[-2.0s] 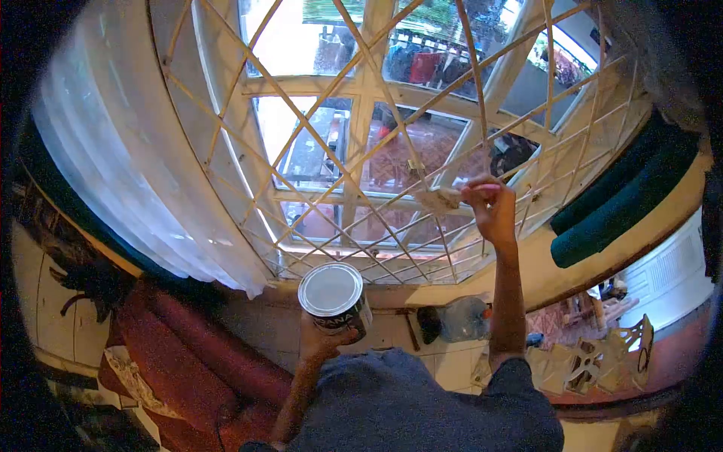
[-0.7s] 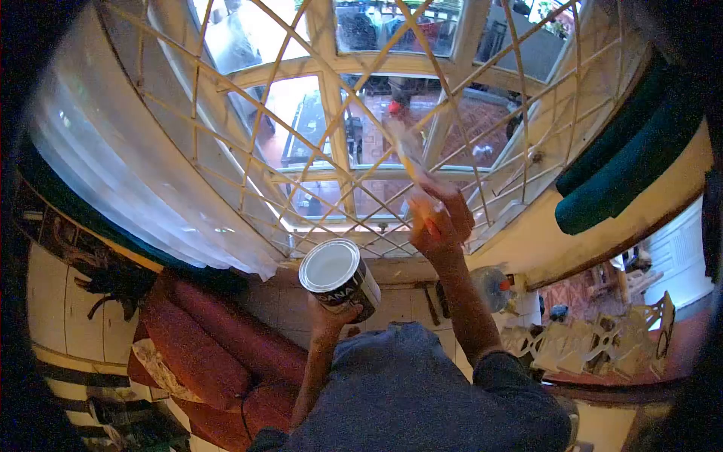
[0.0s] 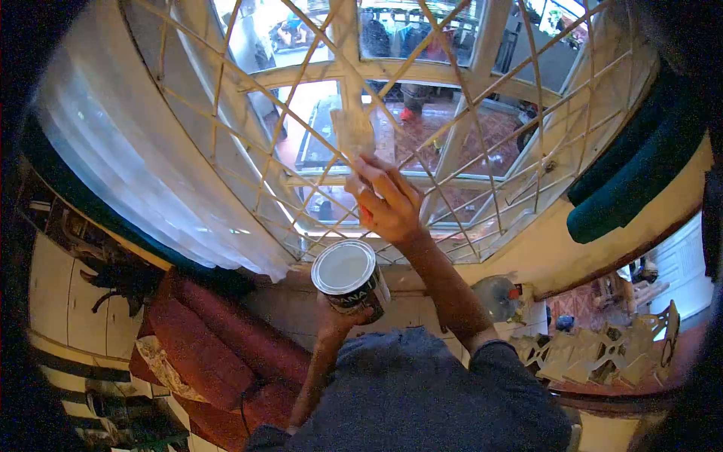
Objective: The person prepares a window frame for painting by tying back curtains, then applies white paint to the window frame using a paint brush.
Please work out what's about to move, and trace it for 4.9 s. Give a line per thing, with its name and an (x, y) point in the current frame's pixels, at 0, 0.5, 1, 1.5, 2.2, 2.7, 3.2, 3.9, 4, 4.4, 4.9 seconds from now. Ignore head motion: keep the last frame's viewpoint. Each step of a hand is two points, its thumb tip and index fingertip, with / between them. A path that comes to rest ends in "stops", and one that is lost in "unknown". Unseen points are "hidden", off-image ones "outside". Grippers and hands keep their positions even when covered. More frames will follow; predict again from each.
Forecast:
open can of white paint: (349, 280) (333, 283) (338, 287) (335, 291) (335, 288) (332, 291) (335, 290) (348, 294) (348, 293) hidden hidden
paint brush with red-tipped handle: (357, 153) (367, 153) (361, 138) (356, 148) (340, 141) (393, 206) (384, 203) (405, 231) (403, 228) (421, 248) (436, 254)
left hand: (372, 309)/(339, 274) (358, 310)/(322, 276) (367, 312)/(323, 277) (367, 314)/(319, 283) (364, 310)/(318, 282) (362, 315)/(313, 285) (367, 317)/(316, 285) (377, 318)/(325, 289) (379, 318)/(329, 291) unknown
right hand: (361, 188)/(352, 183) (370, 174)/(365, 170) (373, 171)/(373, 164) (392, 136)/(387, 136) (361, 135)/(363, 132) (397, 201)/(398, 200) (418, 203)/(416, 200) (430, 229)/(418, 235) (432, 226)/(419, 233) (435, 226)/(421, 235) (449, 231)/(437, 241)

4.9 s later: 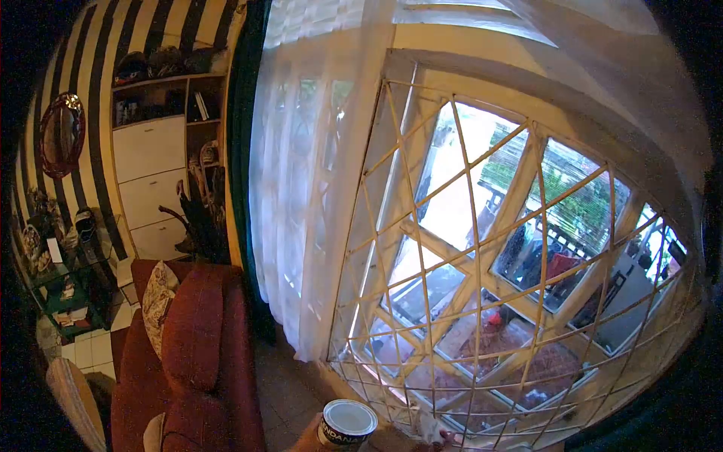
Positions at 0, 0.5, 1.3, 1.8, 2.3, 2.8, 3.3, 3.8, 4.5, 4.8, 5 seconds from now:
open can of white paint: hidden hidden (288, 377) (298, 394) (306, 401) (316, 403) (314, 392) stops
paint brush with red-tipped handle: (435, 431) (406, 405) (380, 376) (405, 402) (386, 407) (411, 420) (335, 382) (320, 380) (314, 376) stops
right hand: (457, 422)/(443, 422) (425, 416)/(411, 413) (401, 391)/(389, 384) (443, 409)/(432, 405) (423, 405)/(412, 411) (446, 421)/(432, 423) (342, 376)/(345, 388) (317, 381)/(325, 387) (312, 373)/(320, 379) stops

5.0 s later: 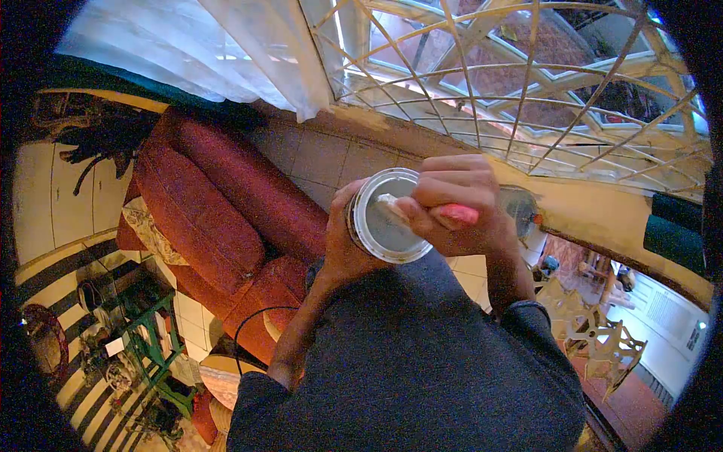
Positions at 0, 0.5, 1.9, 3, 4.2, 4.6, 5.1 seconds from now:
open can of white paint: (390, 215) (392, 217) (487, 274) (510, 279) (517, 265) (519, 261) (522, 255)
paint brush with red-tipped handle: (404, 211) (404, 219) (541, 283) (565, 317) (568, 283) (566, 271) (557, 258)
left hand: (406, 244)/(362, 183) (409, 240)/(366, 185) (480, 308)/(481, 246) (494, 308)/(511, 248) (503, 291)/(519, 233) (504, 293)/(517, 228) (512, 286)/(519, 225)
right hand: (398, 208)/(420, 207) (397, 216)/(420, 222) (583, 282)/(570, 288) (579, 322)/(569, 326) (577, 273)/(573, 279) (604, 265)/(598, 263) (588, 247)/(578, 259)

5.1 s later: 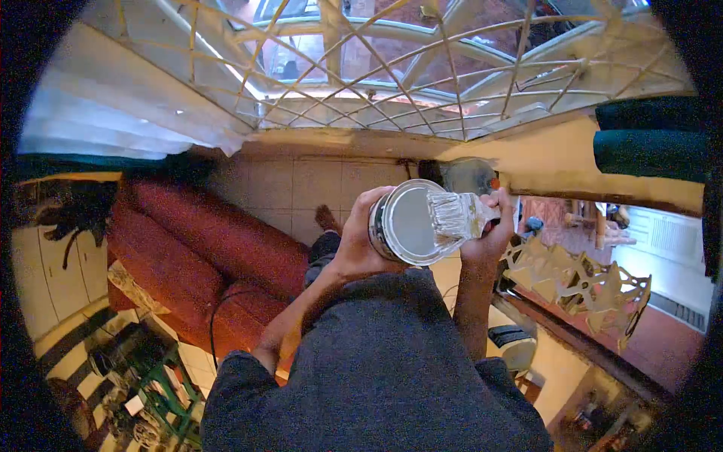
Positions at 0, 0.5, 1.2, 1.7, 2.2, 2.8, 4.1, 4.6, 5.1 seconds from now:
open can of white paint: (409, 223) (419, 228) (333, 225) (294, 228) (315, 193) (299, 162) (299, 140) (307, 140) (305, 142)
paint brush with red-tipped handle: (469, 215) (479, 226) (383, 263) (332, 271) (378, 219) (387, 151) (400, 150) (361, 148) (350, 152)
left hand: (413, 259)/(391, 191) (417, 260)/(401, 196) (305, 252)/(344, 189) (270, 258)/(303, 196) (298, 221)/(310, 172) (290, 194)/(296, 174) (292, 165)/(288, 163) (302, 163)/(294, 156) (293, 174)/(297, 152)
right hand: (507, 190)/(496, 207) (521, 202)/(508, 216) (424, 276)/(410, 274) (371, 297)/(354, 290) (398, 245)/(389, 241) (389, 159)/(386, 156) (404, 158)/(399, 155) (365, 160)/(364, 158) (354, 157)/(351, 156)

